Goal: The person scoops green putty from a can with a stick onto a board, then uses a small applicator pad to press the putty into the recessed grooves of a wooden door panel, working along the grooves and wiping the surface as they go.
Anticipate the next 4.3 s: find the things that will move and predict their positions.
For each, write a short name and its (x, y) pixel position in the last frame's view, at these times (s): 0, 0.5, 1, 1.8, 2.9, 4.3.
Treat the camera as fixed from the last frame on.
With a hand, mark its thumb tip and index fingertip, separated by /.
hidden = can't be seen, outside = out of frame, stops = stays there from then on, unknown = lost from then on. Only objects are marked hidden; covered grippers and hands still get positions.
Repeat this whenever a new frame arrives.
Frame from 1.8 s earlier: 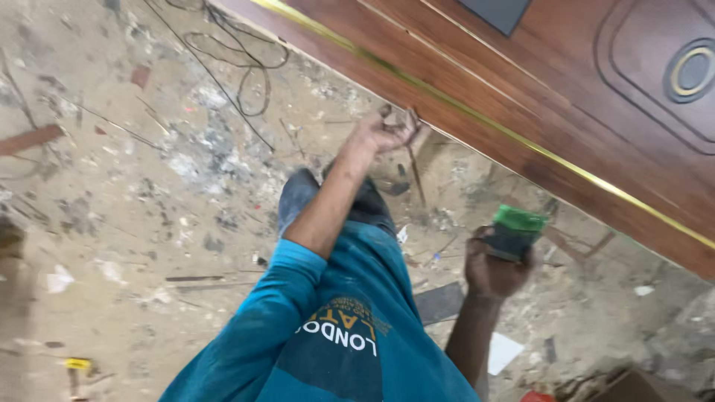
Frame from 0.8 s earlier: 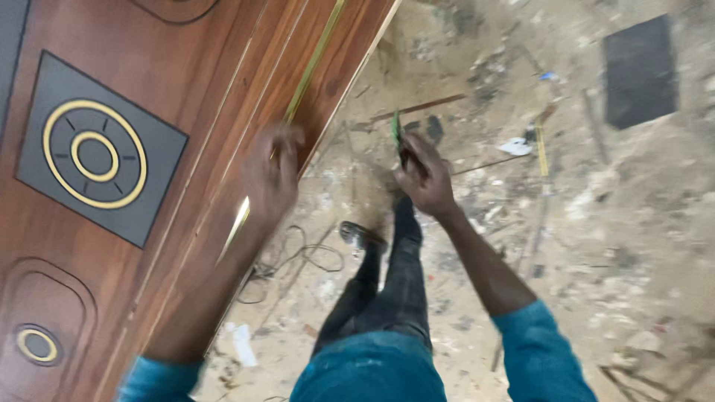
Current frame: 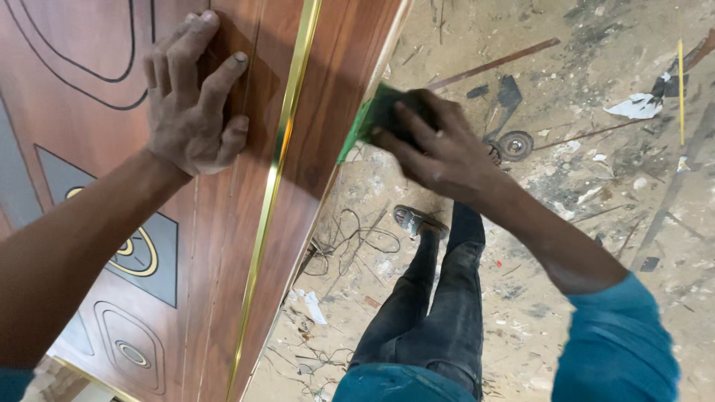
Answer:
flat metal putty scraper: (378, 119) (376, 120) (364, 116) (401, 74) outside outside
left hand: (246, 116)/(243, 55) (242, 94)/(241, 36) (231, 83)/(231, 20) (231, 76)/(228, 17) (227, 84)/(221, 32) (222, 84)/(216, 29)
right hand: (396, 150)/(378, 134) (383, 164)/(356, 136) (375, 152)/(351, 132) (403, 119)/(383, 87) outside outside

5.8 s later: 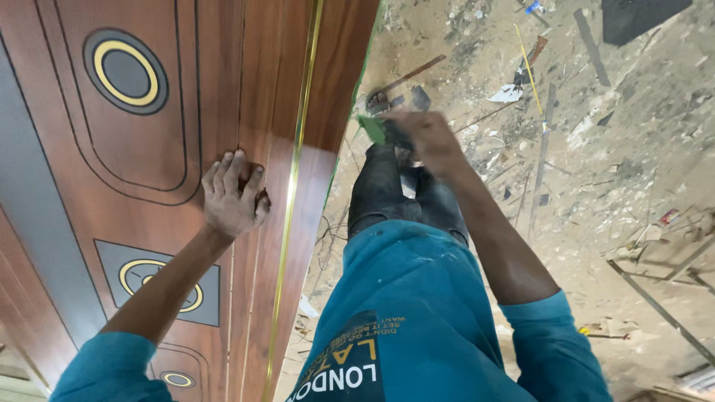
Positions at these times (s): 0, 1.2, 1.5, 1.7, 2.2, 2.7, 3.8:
flat metal putty scraper: (383, 131) (386, 85) (377, 88) (395, 85) (388, 108) (378, 114) (340, 203)
left hand: (265, 193)/(259, 165) (260, 197)/(252, 171) (261, 198)/(252, 171) (261, 196)/(253, 169) (260, 197)/(250, 170) (254, 196)/(244, 169) (251, 198)/(241, 169)
right hand: (397, 117)/(374, 117) (385, 91)/(388, 97) (372, 99)/(372, 104) (396, 82)/(395, 82) (387, 109)/(383, 116) (372, 112)/(375, 118) (338, 208)/(337, 204)

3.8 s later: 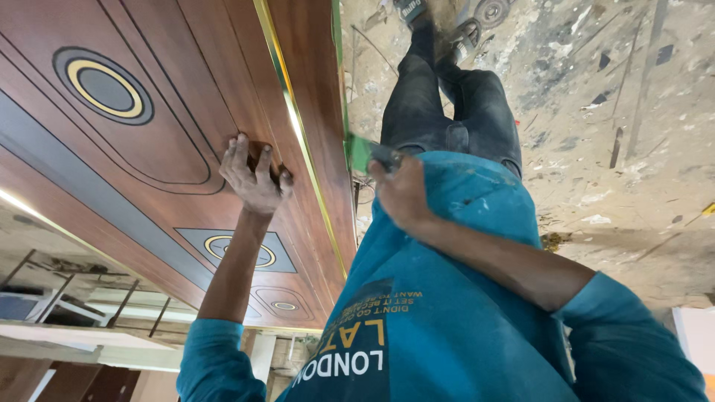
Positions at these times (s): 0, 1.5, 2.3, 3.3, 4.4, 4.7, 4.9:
flat metal putty scraper: (372, 155) (373, 173) (361, 138) (365, 162) (394, 164) (366, 152) (355, 175)
left hand: (285, 171)/(266, 145) (276, 159)/(257, 132) (275, 158)/(256, 132) (275, 158)/(256, 130) (282, 151)/(266, 126) (279, 155)/(261, 128) (279, 155)/(259, 128)
right hand: (371, 162)/(371, 156) (380, 177)/(378, 172) (361, 142)/(363, 138) (364, 164)/(358, 163) (394, 169)/(391, 161) (365, 161)/(368, 154) (353, 181)/(354, 163)

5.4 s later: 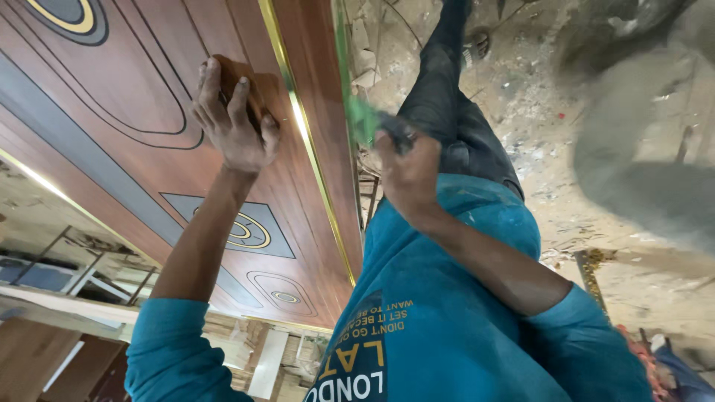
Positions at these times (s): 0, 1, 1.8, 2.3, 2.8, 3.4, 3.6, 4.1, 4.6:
flat metal putty scraper: (378, 125) outside hidden hidden hidden hidden hidden hidden hidden
left hand: (265, 115)/(243, 79) (265, 99)/(252, 72) unknown
right hand: (375, 126)/(372, 120) outside unknown

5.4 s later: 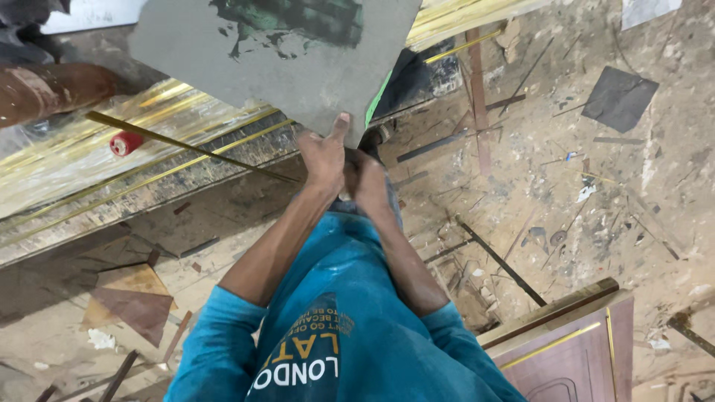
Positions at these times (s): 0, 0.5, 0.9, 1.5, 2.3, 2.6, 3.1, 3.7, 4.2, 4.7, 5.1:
flat metal putty scraper: (374, 112) (442, 17) (394, 12) (442, 6) (669, 36) (635, 67) (475, 47) (487, 128) outside outside outside
grey mixing board with dark putty smear: (285, 22) outside outside outside outside outside outside outside hidden outside outside
left hand: (343, 116)/(338, 118) (307, 110)/(297, 101) (295, 113)/(289, 111) (300, 114)/(291, 105) (320, 130)/(315, 124) (327, 111)/(314, 102) (279, 224)/(258, 192) (131, 276)/(103, 235) outside outside outside
right hand: (354, 161)/(351, 147) (438, 18)/(419, 13) (375, 14)/(364, 12) (434, 2)/outside (589, 40)/(597, 39) (640, 61)/(640, 61) (480, 28)/(459, 11) (502, 121)/(501, 104) outside outside outside

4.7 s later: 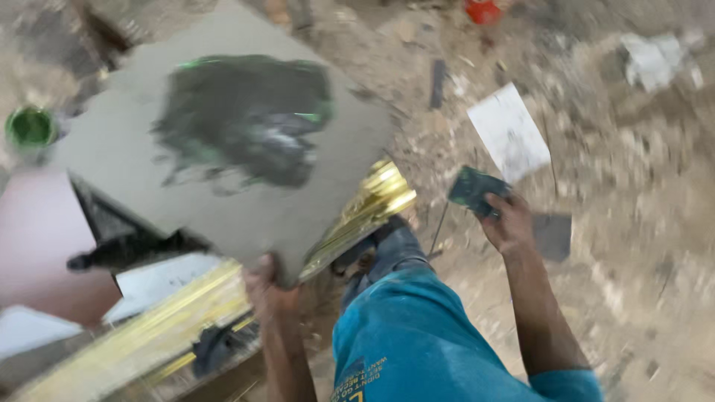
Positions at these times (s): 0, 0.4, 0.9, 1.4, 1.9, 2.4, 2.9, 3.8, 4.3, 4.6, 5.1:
flat metal putty scraper: (478, 191) (513, 33) outside outside outside stops
grey mixing board with dark putty smear: (232, 136) (277, 56) outside outside outside stops
can of green putty: (32, 132) (32, 132) (32, 132) (32, 132) (16, 135) outside outside outside outside outside outside
thin yellow stick: hidden hidden hidden (4, 93) (4, 93) outside outside outside (50, 9) (46, 4) (57, 8)
left hand: (268, 257)/(251, 240) (336, 122)/(331, 124) (208, 17)/(204, 19) (99, 69)/(102, 89) (102, 125)/(102, 171) (25, 80)/outside outside (14, 2)/outside (28, 18)/outside (25, 11)/outside (9, 1)/outside
right hand: (487, 200)/(489, 184) (519, 34)/(510, 31) outside outside (17, 82)/(23, 87) outside outside outside outside/(64, 4) outside outside/(71, 3)

